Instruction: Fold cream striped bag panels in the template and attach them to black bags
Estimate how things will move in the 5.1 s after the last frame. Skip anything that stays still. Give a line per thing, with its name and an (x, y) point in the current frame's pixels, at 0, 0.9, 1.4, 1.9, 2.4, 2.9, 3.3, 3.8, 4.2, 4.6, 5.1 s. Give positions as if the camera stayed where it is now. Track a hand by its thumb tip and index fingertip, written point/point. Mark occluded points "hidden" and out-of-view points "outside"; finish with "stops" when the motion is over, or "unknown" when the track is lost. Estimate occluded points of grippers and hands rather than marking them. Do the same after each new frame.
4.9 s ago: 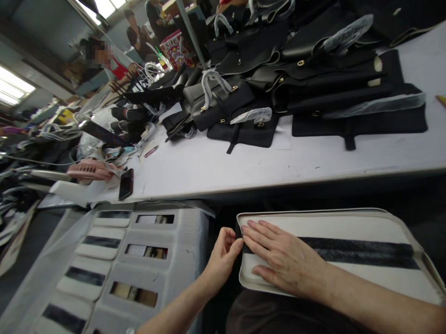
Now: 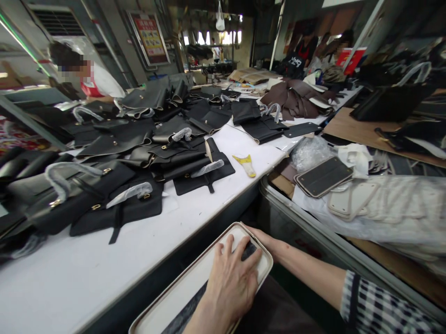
cream panel with black stripe on a black bag: (202, 292) (201, 292) (201, 293) (200, 292) (199, 294) (197, 300) (197, 300) (201, 299) (199, 297) (198, 301) (201, 303)
left hand: (259, 272)/(263, 252) (257, 275)/(258, 258) (256, 274)/(260, 255) (257, 273)/(260, 254) (255, 273)/(261, 255) (254, 274)/(259, 262) (256, 276)/(252, 246) (259, 275)/(255, 246) (256, 271)/(253, 247) (256, 275)/(247, 246) (253, 276)/(248, 250)

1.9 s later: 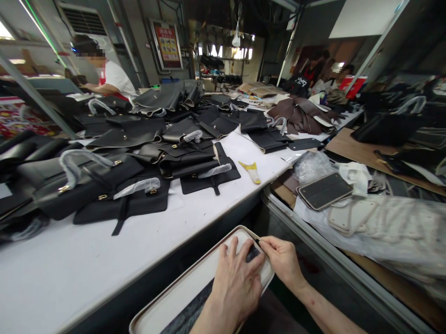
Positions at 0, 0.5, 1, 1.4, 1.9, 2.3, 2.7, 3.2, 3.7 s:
cream panel with black stripe on a black bag: (203, 291) (203, 293) (201, 299) (201, 299) (204, 298) (203, 297) (201, 301) (203, 304) (210, 298)
left hand: (262, 277)/(266, 258) (260, 276)/(266, 259) (259, 277)/(265, 266) (261, 279)/(258, 249) (264, 279)/(260, 250) (262, 275)/(259, 250) (261, 278)/(253, 249) (258, 279)/(253, 254) (215, 291)/(217, 268)
right hand: (260, 241)/(257, 248) (260, 245)/(254, 249) (260, 251)/(252, 256) (263, 259)/(252, 258) (257, 247)/(261, 250) (253, 253)/(259, 242) (252, 255)/(256, 241) (250, 258)/(256, 241) (256, 260)/(255, 243)

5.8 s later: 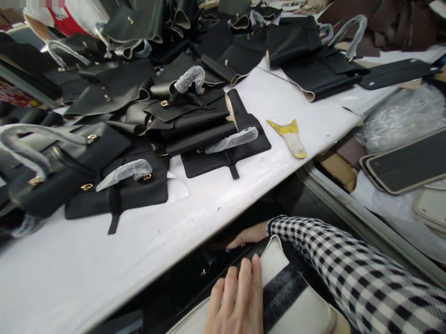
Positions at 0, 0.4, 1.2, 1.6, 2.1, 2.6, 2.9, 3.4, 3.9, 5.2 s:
cream panel with black stripe on a black bag: (259, 306) outside outside outside outside outside outside outside outside outside
left hand: (251, 291)/(256, 262) (256, 299)/(260, 261) outside/(191, 324) outside outside outside outside outside outside outside

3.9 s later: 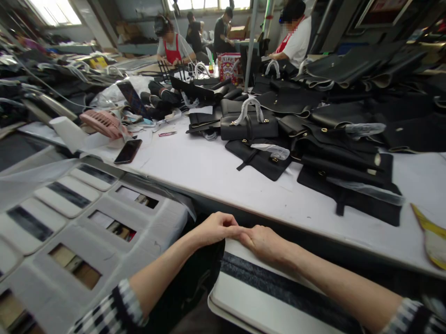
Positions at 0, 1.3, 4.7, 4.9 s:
cream panel with black stripe on a black bag: (280, 291) (289, 285) (286, 298) (275, 289)
left hand: (242, 231)/(237, 235) (260, 246)/(253, 240) outside outside
right hand: (237, 235)/(237, 240) (265, 243)/(255, 233) unknown

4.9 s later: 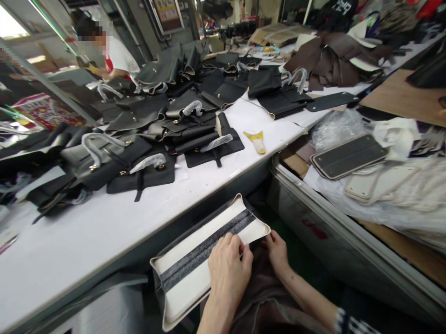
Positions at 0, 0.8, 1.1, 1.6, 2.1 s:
left hand: (242, 245)/(242, 255) (243, 245)/(242, 252) (244, 255)/(244, 257) (229, 262)/(231, 266) (225, 270)/(226, 268)
right hand: (266, 232)/(262, 232) (261, 260)/(253, 243) (258, 262)/(251, 245) (251, 271)/(243, 254) (241, 279)/(232, 264)

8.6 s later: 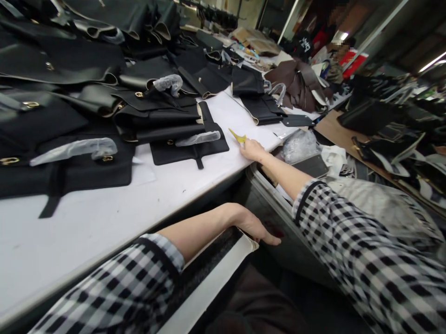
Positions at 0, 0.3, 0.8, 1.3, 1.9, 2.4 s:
cream panel with black stripe on a black bag: (202, 274) (202, 270) (206, 263) stops
yellow scraper tool with wrapped handle: (270, 173) (286, 190) (270, 259) (265, 256) stops
left hand: (282, 249)/(254, 249) (254, 255)/(256, 249) (255, 251)/(259, 237) (253, 249)/(260, 241) (254, 248)/(259, 245) (250, 245)/(258, 247)

